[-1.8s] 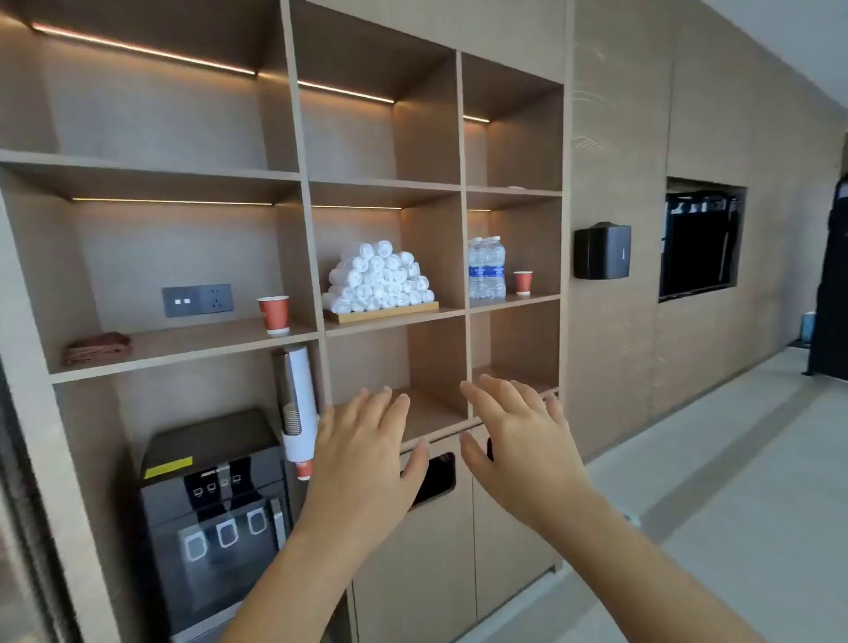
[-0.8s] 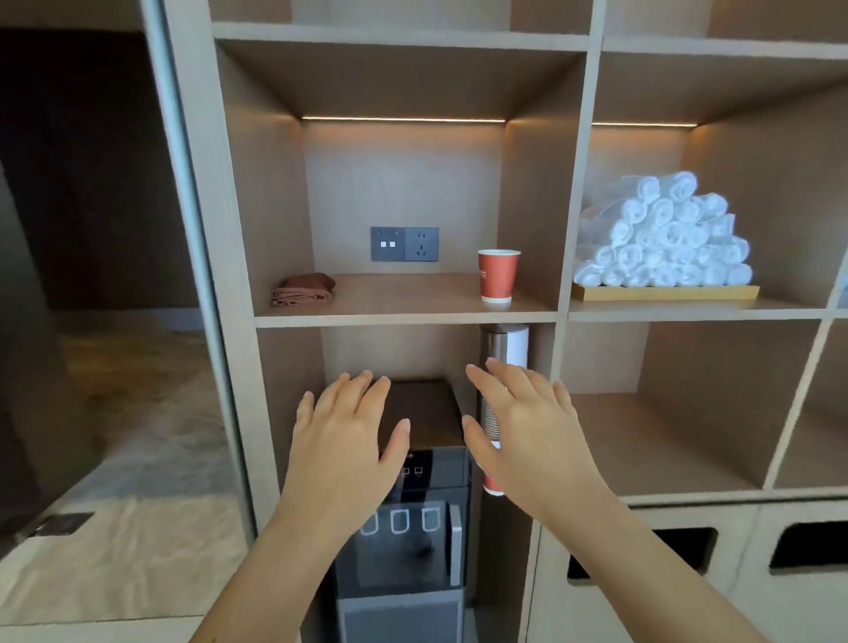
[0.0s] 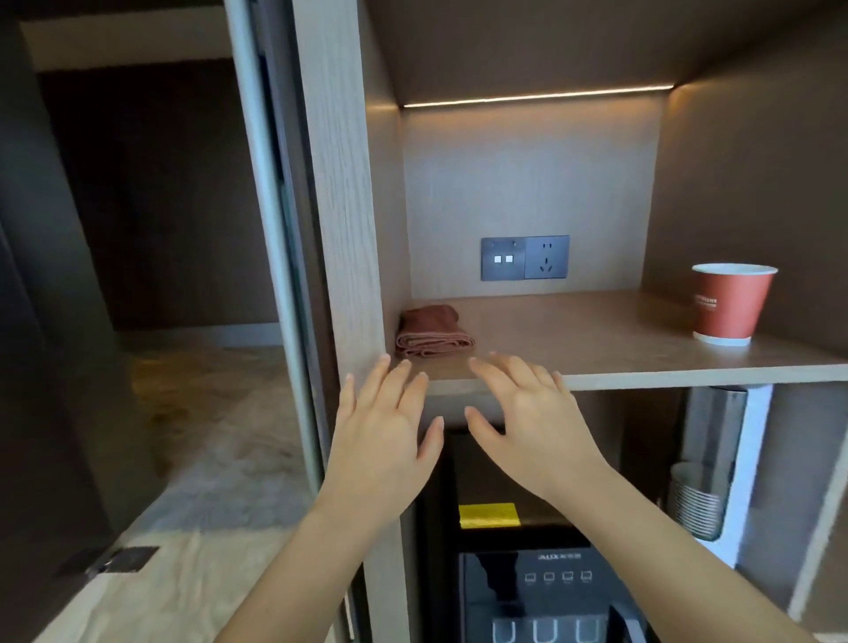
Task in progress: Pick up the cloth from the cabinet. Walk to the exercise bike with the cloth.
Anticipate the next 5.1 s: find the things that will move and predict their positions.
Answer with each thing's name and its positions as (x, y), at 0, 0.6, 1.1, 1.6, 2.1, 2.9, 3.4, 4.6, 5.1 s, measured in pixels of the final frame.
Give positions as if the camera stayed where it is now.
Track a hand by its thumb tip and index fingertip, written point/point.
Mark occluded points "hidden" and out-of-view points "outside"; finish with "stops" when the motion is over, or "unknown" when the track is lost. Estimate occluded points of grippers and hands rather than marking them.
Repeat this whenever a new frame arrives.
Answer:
brown cloth: (432, 331) (429, 322) (438, 327) (503, 347) (502, 363) (503, 360) (479, 381) hidden hidden
left hand: (434, 424)/(419, 380) (440, 381)/(422, 354) (441, 383)/(423, 356) (474, 379)/(456, 352) (471, 376)/(452, 350) (466, 387)/(447, 348) (431, 422)/(412, 386) unknown
right hand: (462, 404)/(463, 353) (426, 356)/(415, 319) (454, 366)/(435, 335) (549, 380)/(530, 360) (456, 347)/(457, 313) (476, 389)/(447, 334) (469, 400)/(425, 362) unknown

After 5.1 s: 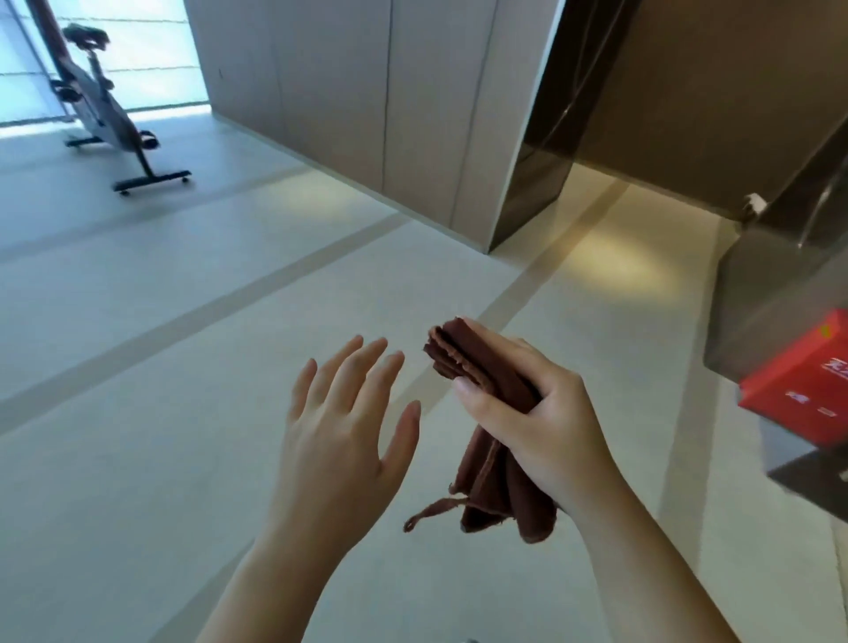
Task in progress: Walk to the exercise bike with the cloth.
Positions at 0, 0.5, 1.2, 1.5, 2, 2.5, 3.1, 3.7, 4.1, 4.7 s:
brown cloth: (504, 444) (333, 208) (160, 113) (88, 67) (112, 37) (116, 23) (119, 3) outside outside outside
left hand: (410, 400)/(397, 361) (287, 196)/(278, 185) (115, 105)/(110, 101) (46, 56)/(40, 53) (81, 27)/(78, 26) (92, 18)/(90, 18) outside outside outside outside
right hand: (452, 382)/(452, 322) (305, 186)/(300, 146) (139, 99)/(126, 70) (67, 52)/(55, 25) (100, 24)/(95, 4) (106, 17)/outside outside outside outside outside

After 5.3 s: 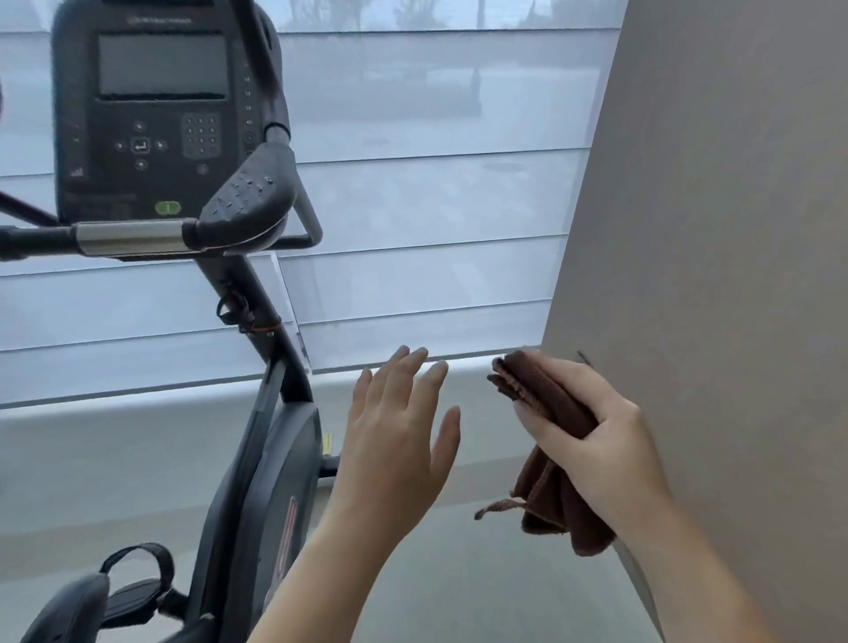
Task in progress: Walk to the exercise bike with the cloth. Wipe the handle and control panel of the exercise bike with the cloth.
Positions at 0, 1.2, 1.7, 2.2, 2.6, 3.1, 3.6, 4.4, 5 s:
brown cloth: (550, 464) (282, 155) (279, 159) (274, 195) (278, 194) (277, 189) (252, 199) (251, 233) (277, 213)
left hand: (447, 412)/(439, 371) (258, 216)/(203, 190) (255, 231)/(210, 219) (242, 235)/(216, 221) (229, 242)/(213, 215) (216, 238)/(212, 209) (216, 242)/(209, 214) (214, 248)/(207, 208) (215, 239)/(208, 211)
right hand: (512, 406)/(513, 358) (251, 154)/(245, 128) (256, 155)/(242, 135) (253, 199)/(241, 176) (243, 173)/(224, 153) (241, 157)/(220, 132) (229, 181)/(201, 156) (251, 235)/(224, 220) (265, 210)/(233, 189)

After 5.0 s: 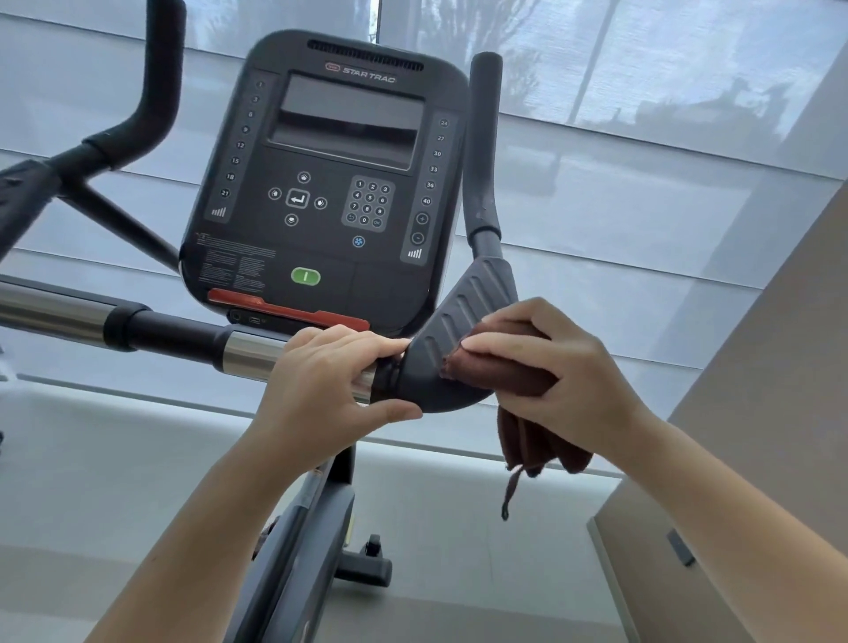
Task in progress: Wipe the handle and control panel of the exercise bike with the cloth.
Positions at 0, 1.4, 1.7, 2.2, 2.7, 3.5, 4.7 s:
brown cloth: (519, 391) (533, 341) (526, 345) (519, 345) (492, 394) (523, 423) (508, 136)
left hand: (421, 411)/(407, 350) (451, 407)/(411, 355) (451, 406)/(411, 354) (453, 401)/(412, 351) (451, 404)/(407, 357) (455, 389)/(410, 358) (496, 226)/(478, 165)
right hand: (497, 376)/(463, 337) (510, 298)/(517, 253) (510, 304)/(529, 262) (511, 304)/(522, 271) (492, 354)/(537, 315) (520, 374)/(545, 327) (499, 112)/(508, 75)

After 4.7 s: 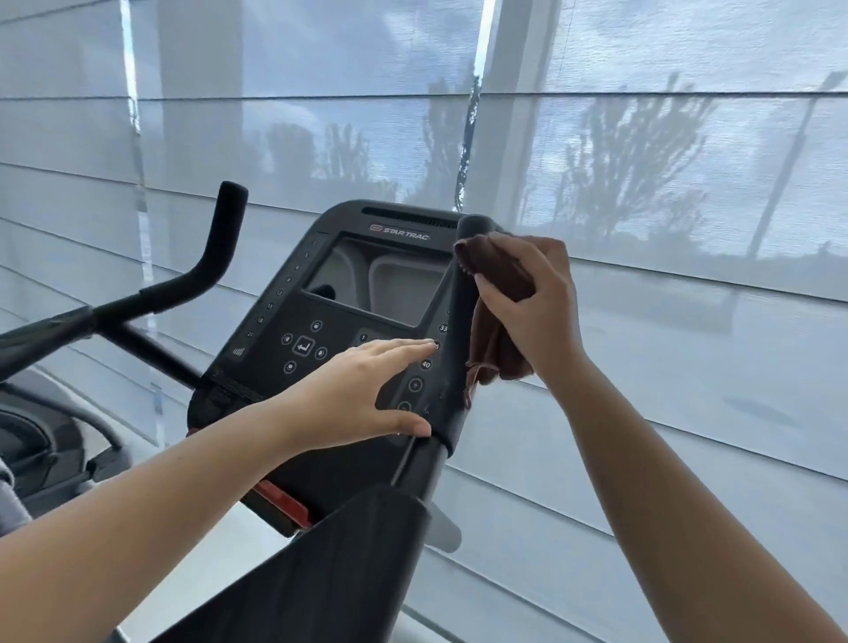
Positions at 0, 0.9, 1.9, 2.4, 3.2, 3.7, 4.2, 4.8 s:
brown cloth: (496, 305) (509, 441) (480, 470) (490, 371) (485, 383) (489, 361) (477, 420) (468, 313)
left hand: (438, 429)/(444, 339) (437, 429)/(442, 352) (402, 448)/(412, 347) (428, 432)/(442, 365) (424, 423)/(447, 378) (425, 422)/(447, 378) (424, 421)/(440, 380) (422, 420)/(434, 388)
right hand: (481, 278)/(491, 237) (479, 404)/(476, 358) (431, 420)/(397, 383) (466, 343)/(454, 295) (469, 360)/(475, 311) (478, 337)/(483, 287) (469, 377)/(458, 333) (451, 289)/(442, 247)

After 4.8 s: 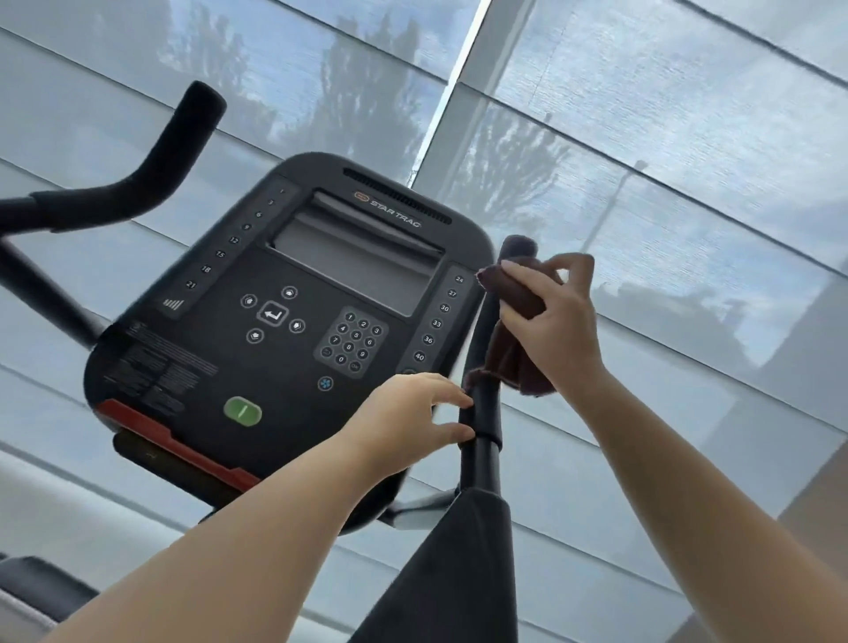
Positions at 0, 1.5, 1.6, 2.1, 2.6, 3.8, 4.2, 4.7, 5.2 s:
brown cloth: (514, 329) (575, 605) (580, 613) outside outside outside outside outside outside
left hand: (474, 424)/(478, 393) (497, 474)/(493, 452) (505, 537)/(494, 504) outside/(424, 592) outside outside/(51, 538) outside/(38, 534) outside outside
right hand: (501, 303)/(501, 262) (521, 529)/(530, 493) (522, 535)/(543, 503) (516, 611)/(539, 567) outside outside/(69, 519) outside/(84, 538) outside outside

